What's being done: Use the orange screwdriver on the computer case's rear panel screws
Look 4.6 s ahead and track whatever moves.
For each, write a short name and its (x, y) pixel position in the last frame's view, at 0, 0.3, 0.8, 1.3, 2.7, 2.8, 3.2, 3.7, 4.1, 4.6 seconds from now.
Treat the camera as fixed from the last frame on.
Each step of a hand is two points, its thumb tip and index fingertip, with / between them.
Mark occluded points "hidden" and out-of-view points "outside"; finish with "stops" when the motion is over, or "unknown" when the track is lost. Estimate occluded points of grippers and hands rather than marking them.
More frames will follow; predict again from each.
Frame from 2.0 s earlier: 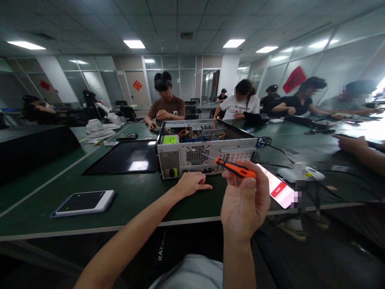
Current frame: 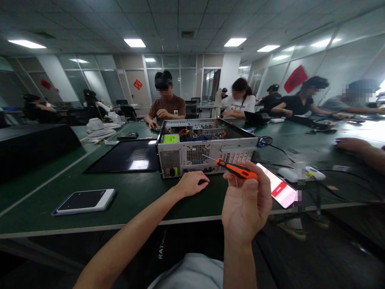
orange and black screwdriver: (233, 168) (233, 168) (232, 168) (230, 167) (184, 200) stops
left hand: (206, 183)/(209, 182) (207, 183)/(207, 183) (206, 183)/(208, 182) (207, 184)/(209, 181) (182, 185)/(178, 182) (182, 185)/(178, 182) (181, 185)/(178, 185) stops
right hand: (251, 177)/(248, 165) (250, 177)/(249, 165) (250, 176)/(249, 164) (247, 175)/(247, 164) (184, 223)/(184, 212) (183, 222)/(183, 212) (184, 219)/(182, 210) (185, 219)/(182, 211) (187, 218)/(182, 213) (190, 217)/(183, 213)

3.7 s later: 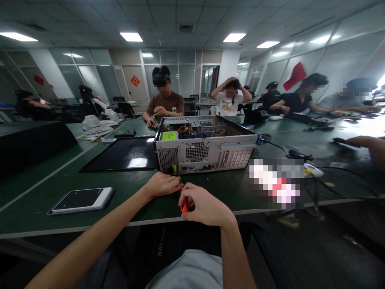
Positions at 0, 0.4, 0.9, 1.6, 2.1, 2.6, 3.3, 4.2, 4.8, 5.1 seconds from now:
left hand: (180, 184)/(175, 185) (181, 185)/(176, 184) (182, 185)/(175, 184) (182, 184)/(175, 183) (181, 178)/(178, 178) (183, 177)/(198, 164) stops
right hand: (185, 217)/(181, 209) (186, 216)/(181, 211) (189, 215)/(183, 211) (188, 213)/(179, 211) (177, 210)/(173, 200) (175, 211)/(172, 200) (179, 208)/(178, 201) (180, 207)/(177, 199) (177, 208)/(177, 196) (179, 208)/(178, 201)

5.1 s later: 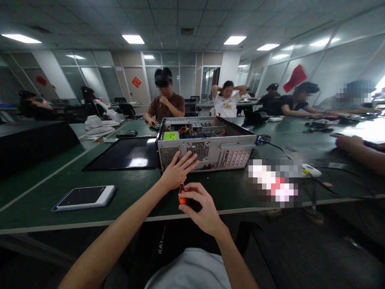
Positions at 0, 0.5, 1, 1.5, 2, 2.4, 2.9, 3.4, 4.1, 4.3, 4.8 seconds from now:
orange and black screwdriver: (182, 192) (184, 192) (184, 189) (184, 191) (185, 189) (184, 191) (189, 186) (207, 182) (211, 189) stops
right hand: (180, 205)/(179, 198) (179, 205)/(179, 197) (184, 201)/(180, 187) (182, 202)/(181, 193) (185, 200)/(178, 195) (180, 203)/(179, 194) (190, 193)/(185, 185) (223, 179)/(216, 176) (216, 167)/(210, 170) stops

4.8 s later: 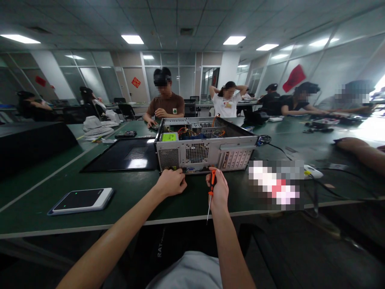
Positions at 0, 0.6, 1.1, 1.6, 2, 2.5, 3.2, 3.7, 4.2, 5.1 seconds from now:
orange and black screwdriver: (211, 190) (214, 191) (214, 191) (214, 192) (215, 192) (214, 192) (214, 193) (214, 192) (213, 193) (201, 183)
left hand: (184, 180)/(180, 180) (179, 178)/(181, 177) (184, 180)/(185, 179) (180, 178)/(181, 178) (177, 179)/(181, 177) (178, 177)/(182, 176) (178, 178)/(182, 176) (183, 178)/(183, 178) (185, 182)/(187, 182) (181, 168)/(185, 165)

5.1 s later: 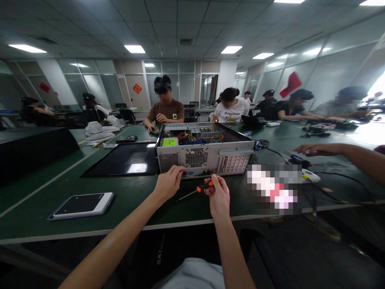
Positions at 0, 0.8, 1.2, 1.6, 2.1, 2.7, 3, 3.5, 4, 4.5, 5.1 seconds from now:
orange and black screwdriver: (200, 188) (203, 177) (204, 178) (205, 178) (205, 178) (205, 178) (204, 177) (200, 178) (190, 182) (174, 186) (173, 185)
left hand: (181, 172)/(184, 170) (175, 166)/(172, 160) (179, 169)/(176, 162) (180, 170)/(177, 160) (181, 171)/(179, 163) (182, 173)/(182, 167) (181, 172)/(183, 170) (176, 169)/(180, 165) (171, 166)/(177, 162) (169, 165)/(175, 160) (167, 164)/(171, 155)
right hand: (212, 173)/(212, 178) (215, 174)/(219, 180) (216, 174)/(219, 180) (216, 176)/(219, 180) (216, 176)/(219, 181) (217, 177)/(219, 180) (216, 179)/(217, 178) (212, 176)/(209, 174) (192, 183)/(188, 181) (169, 202)/(169, 183) (174, 196)/(167, 184)

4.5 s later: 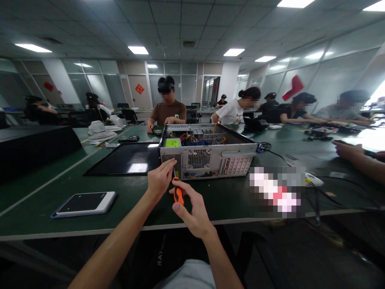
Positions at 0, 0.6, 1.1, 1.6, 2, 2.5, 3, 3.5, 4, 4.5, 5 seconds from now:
orange and black screwdriver: (177, 187) (176, 186) (174, 186) (174, 186) (173, 185) (166, 181) (163, 178) (163, 177) (164, 176) (161, 172) (160, 174)
left hand: (171, 166)/(178, 161) (170, 164)/(174, 155) (172, 166)/(175, 161) (171, 166)/(175, 164) (168, 163)/(170, 160) (163, 157)/(161, 149) (164, 155)/(158, 145) (164, 156)/(153, 145) (163, 157)/(156, 148) stops
right hand: (173, 203)/(172, 183) (177, 196)/(170, 184) (170, 202)/(171, 188) (171, 201)/(169, 187) (169, 199)/(165, 187) (160, 195)/(160, 182) (156, 191)/(156, 178) (158, 188)/(158, 178) (160, 190)/(162, 174) (152, 183)/(154, 175) (153, 187)/(154, 173)

